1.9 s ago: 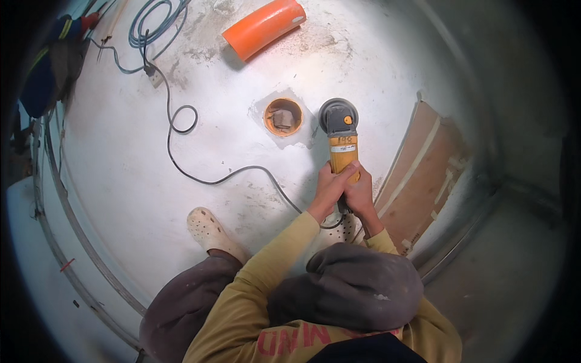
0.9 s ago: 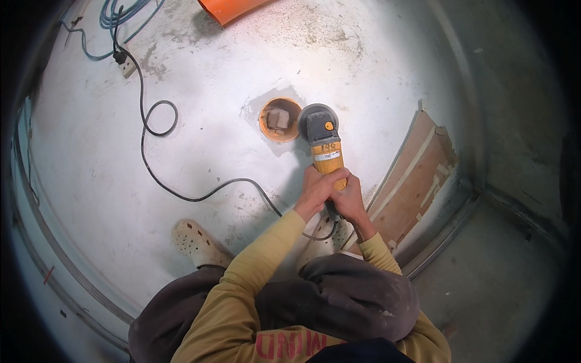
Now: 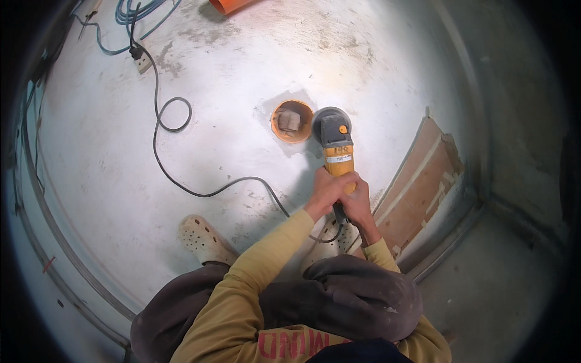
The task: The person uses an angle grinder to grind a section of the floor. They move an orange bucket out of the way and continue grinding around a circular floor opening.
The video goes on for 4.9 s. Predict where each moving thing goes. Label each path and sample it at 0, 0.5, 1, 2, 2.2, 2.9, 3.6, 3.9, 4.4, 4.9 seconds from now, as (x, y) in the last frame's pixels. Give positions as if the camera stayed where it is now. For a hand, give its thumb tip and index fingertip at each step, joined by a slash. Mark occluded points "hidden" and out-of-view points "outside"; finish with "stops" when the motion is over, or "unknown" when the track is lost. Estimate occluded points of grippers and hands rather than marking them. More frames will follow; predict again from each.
yellow angle grinder: (338, 153) (335, 155) (335, 157) (336, 150) (333, 147) (332, 151) (330, 142) (333, 146) (334, 156) (326, 133)
left hand: (355, 174)/(351, 169) (354, 176)/(350, 172) (354, 178)/(350, 174) (354, 171)/(350, 167) (352, 167)/(348, 164) (351, 170)/(347, 167) (349, 162)/(346, 159) (352, 166)/(348, 164) (353, 179)/(349, 175) (347, 152)/(343, 150)
right hand: (331, 190)/(337, 177) (330, 190)/(335, 180) (330, 192)/(334, 181) (329, 186)/(336, 175) (328, 183)/(333, 172) (328, 186)/(333, 175) (326, 177)/(333, 168) (329, 181)/(334, 172) (330, 191)/(335, 181) (325, 169)/(331, 159)

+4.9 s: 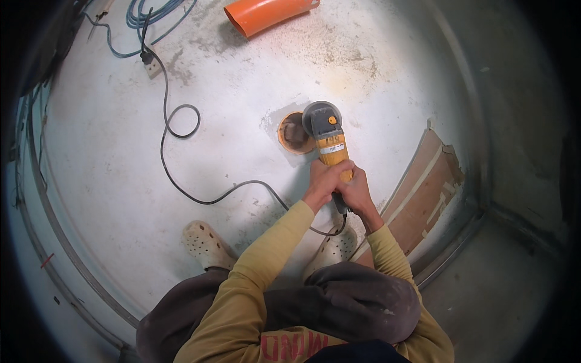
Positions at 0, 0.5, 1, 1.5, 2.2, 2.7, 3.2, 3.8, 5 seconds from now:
yellow angle grinder: (330, 144) (336, 150) (331, 146) (337, 150) (328, 141) (331, 143) (314, 142) (324, 136) (320, 136)
left hand: (350, 163)/(347, 161) (354, 168)/(351, 166) (350, 164)/(346, 162) (355, 169)/(352, 167) (348, 157)/(345, 155) (350, 161)/(347, 157) (336, 155)/(334, 153) (346, 151)/(342, 147) (342, 150)/(339, 147)
right hand: (329, 179)/(334, 169) (332, 184)/(337, 173) (329, 181)/(335, 170) (332, 185)/(338, 175) (327, 177)/(334, 164) (329, 178)/(335, 165) (319, 176)/(324, 161) (326, 171)/(332, 158) (322, 170)/(328, 157)

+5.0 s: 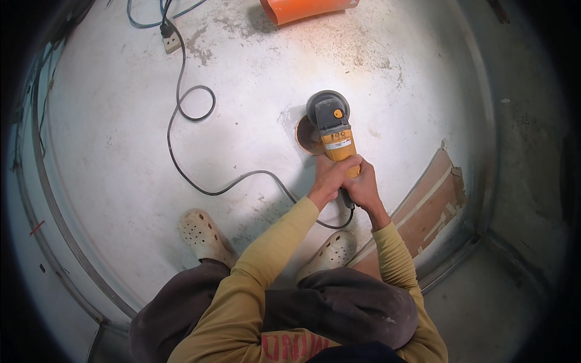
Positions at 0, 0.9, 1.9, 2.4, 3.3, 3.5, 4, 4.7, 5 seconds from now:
yellow angle grinder: (337, 139) (333, 141) (341, 139) (346, 142) (333, 143) (336, 141) (343, 143) (356, 149) (350, 146)
left hand: (358, 158)/(354, 154) (355, 159)/(352, 156) (360, 158)/(357, 154) (365, 163)/(360, 157) (354, 163)/(352, 158) (356, 161)/(353, 156) (361, 164)/(358, 159) (370, 170)/(367, 167) (367, 167)/(363, 163)
right hand: (334, 175)/(341, 161) (332, 177)/(339, 163) (337, 175)/(344, 162) (340, 177)/(347, 165) (332, 179)/(340, 165) (332, 178)/(340, 165) (337, 179)/(345, 166) (347, 183)/(354, 173) (342, 181)/(349, 170)

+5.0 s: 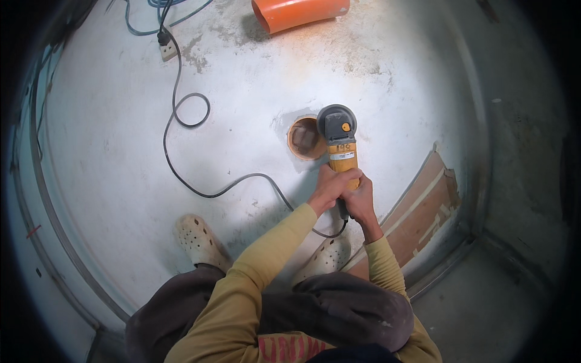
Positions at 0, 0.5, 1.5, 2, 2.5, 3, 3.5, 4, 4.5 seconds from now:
yellow angle grinder: (341, 151) (344, 160) (351, 174) (344, 178) (351, 171) (357, 169) (347, 175) (352, 171) (350, 167)
left hand: (358, 171)/(354, 167) (361, 181)/(358, 176) (367, 195)/(363, 190) (362, 196)/(359, 192) (367, 190)/(365, 186) (372, 191)/(369, 186) (364, 195)/(362, 191) (368, 192)/(366, 187) (368, 187)/(365, 183)
right hand: (335, 185)/(341, 174) (337, 194)/(343, 183) (342, 207)/(350, 195) (339, 210)/(347, 197) (344, 205)/(352, 192) (348, 202)/(356, 191) (342, 209)/(350, 195) (345, 205)/(353, 193) (344, 201)/(352, 189)

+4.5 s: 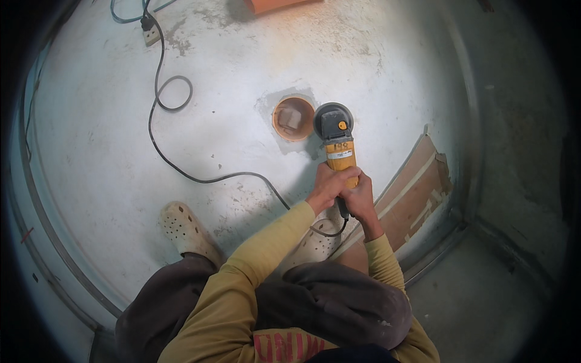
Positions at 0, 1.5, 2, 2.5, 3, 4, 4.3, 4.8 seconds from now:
yellow angle grinder: (339, 149) (337, 144) (330, 160) (322, 161) (325, 159) (327, 168) (330, 162) (337, 162)
left hand: (357, 169)/(354, 165) (354, 166)/(352, 162) (349, 181)/(346, 177) (341, 180)/(338, 177) (344, 180)/(342, 175) (346, 187)/(343, 182) (348, 182)/(345, 178) (354, 183)/(351, 177)
right hand: (333, 184)/(341, 172) (331, 180)/(339, 167) (326, 197)/(333, 183) (318, 197)/(327, 184) (322, 195)/(330, 181) (323, 203)/(331, 189) (325, 197)/(333, 184) (329, 197)/(338, 184)

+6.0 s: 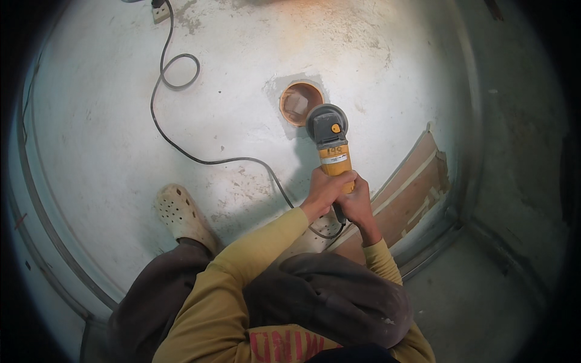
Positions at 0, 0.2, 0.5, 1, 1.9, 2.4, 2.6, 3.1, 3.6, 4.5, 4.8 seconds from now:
yellow angle grinder: (333, 153) (331, 153) (333, 151) (343, 149) (353, 154) (339, 162) (311, 174) (333, 176) (308, 168) (297, 168) (301, 168)
black power cord: (184, 154) (184, 154) (184, 154) (184, 154) (184, 154) (184, 154) (184, 154) (138, 152) stops
left hand: (353, 173)/(350, 169) (349, 173)/(347, 169) (352, 172)/(350, 168) (360, 172)/(357, 167) (369, 178)/(365, 173) (349, 200)/(342, 193) (314, 198)/(317, 197) (219, 214)/(219, 201) (256, 184)/(256, 171) (307, 190)/(306, 185) (310, 190)/(309, 185)
right hand: (329, 189)/(336, 175) (326, 188)/(335, 175) (328, 188)/(337, 174) (336, 185)/(344, 173) (342, 190)/(350, 178) (315, 199)/(322, 192) (288, 208)/(297, 200) (302, 189)/(307, 189) (279, 189)/(287, 186) (277, 198)/(289, 189) (281, 199)/(290, 191)

